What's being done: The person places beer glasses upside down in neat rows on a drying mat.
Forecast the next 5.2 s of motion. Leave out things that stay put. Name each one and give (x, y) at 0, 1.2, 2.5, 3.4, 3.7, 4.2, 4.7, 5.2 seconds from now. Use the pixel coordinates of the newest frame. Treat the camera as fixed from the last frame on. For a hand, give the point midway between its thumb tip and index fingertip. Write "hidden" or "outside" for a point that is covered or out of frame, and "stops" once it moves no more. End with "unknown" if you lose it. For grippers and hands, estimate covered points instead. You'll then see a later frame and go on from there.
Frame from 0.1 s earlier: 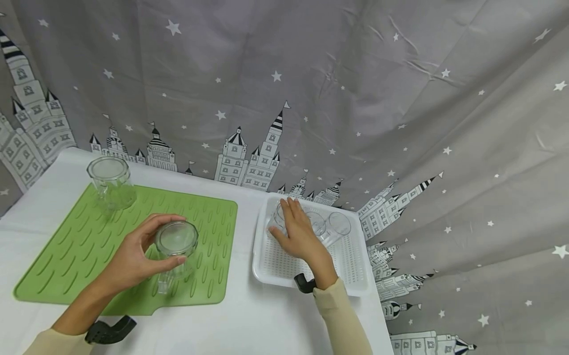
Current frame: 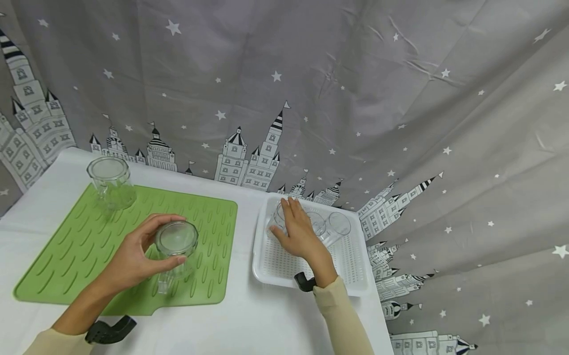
clear glass beer mug: (176, 250) (176, 249) (172, 201) (173, 196) stops
left hand: (174, 238) (175, 237) (167, 188) (168, 183) (167, 182) (165, 181) (150, 186) (117, 215)

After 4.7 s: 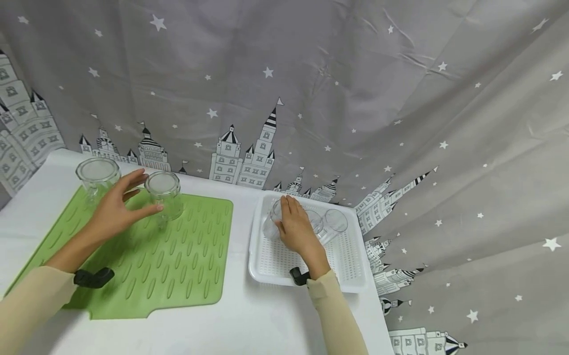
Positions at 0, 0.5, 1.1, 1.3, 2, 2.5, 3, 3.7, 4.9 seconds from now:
clear glass beer mug: (276, 218) (276, 218) (276, 218) (276, 218) (276, 218) (277, 217) (277, 217) (282, 210) (284, 205)
left hand: (141, 188) (107, 218) (73, 248) stops
right hand: (269, 208) (270, 209) (269, 208) (270, 208) (270, 208) (270, 209) (270, 208) (275, 200) (277, 192)

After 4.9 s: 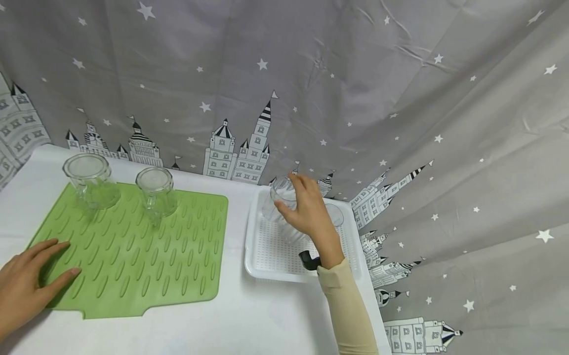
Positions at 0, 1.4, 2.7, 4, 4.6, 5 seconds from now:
clear glass beer mug: (280, 200) (233, 202) (213, 208) (210, 211) stops
left hand: (63, 249) (64, 250) (76, 251) (193, 222) (199, 225) (200, 225)
right hand: (273, 187) (224, 190) (202, 195) (198, 197) stops

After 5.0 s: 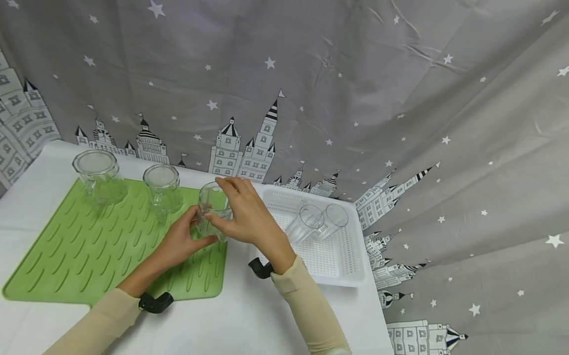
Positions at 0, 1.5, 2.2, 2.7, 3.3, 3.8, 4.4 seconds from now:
clear glass beer mug: (213, 209) (216, 213) (216, 213) (219, 214) (199, 229) (196, 228) (193, 228)
left hand: (205, 222) (192, 222) (187, 219) stops
right hand: (203, 196) (223, 201) (230, 202) (231, 205) (228, 207) (228, 207) (270, 202)

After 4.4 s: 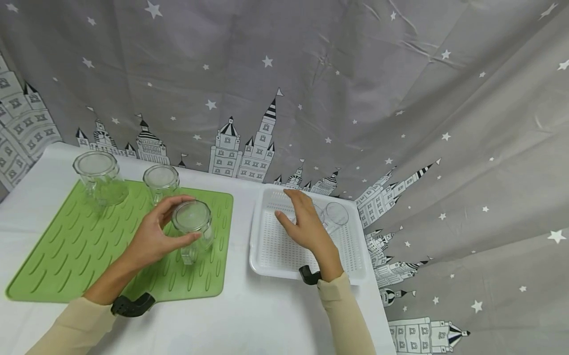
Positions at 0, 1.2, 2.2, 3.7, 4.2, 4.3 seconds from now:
clear glass beer mug: (193, 228) (195, 229) (205, 215) (215, 196) stops
left hand: (187, 217) (190, 216) (201, 203) (209, 186) (211, 181) (211, 181)
right hand: (270, 201) (293, 211) unknown

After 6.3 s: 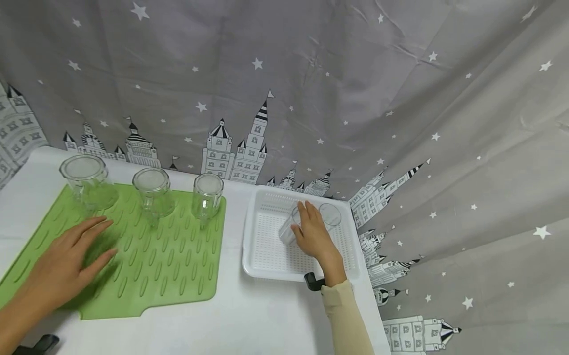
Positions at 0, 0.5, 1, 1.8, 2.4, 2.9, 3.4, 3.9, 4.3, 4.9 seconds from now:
clear tall beer glass: (292, 224) (292, 224) (292, 224) (292, 225) (292, 223) (297, 216) (299, 215) (296, 214) (290, 213) (279, 209)
left hand: (105, 233) (63, 238) (59, 244) stops

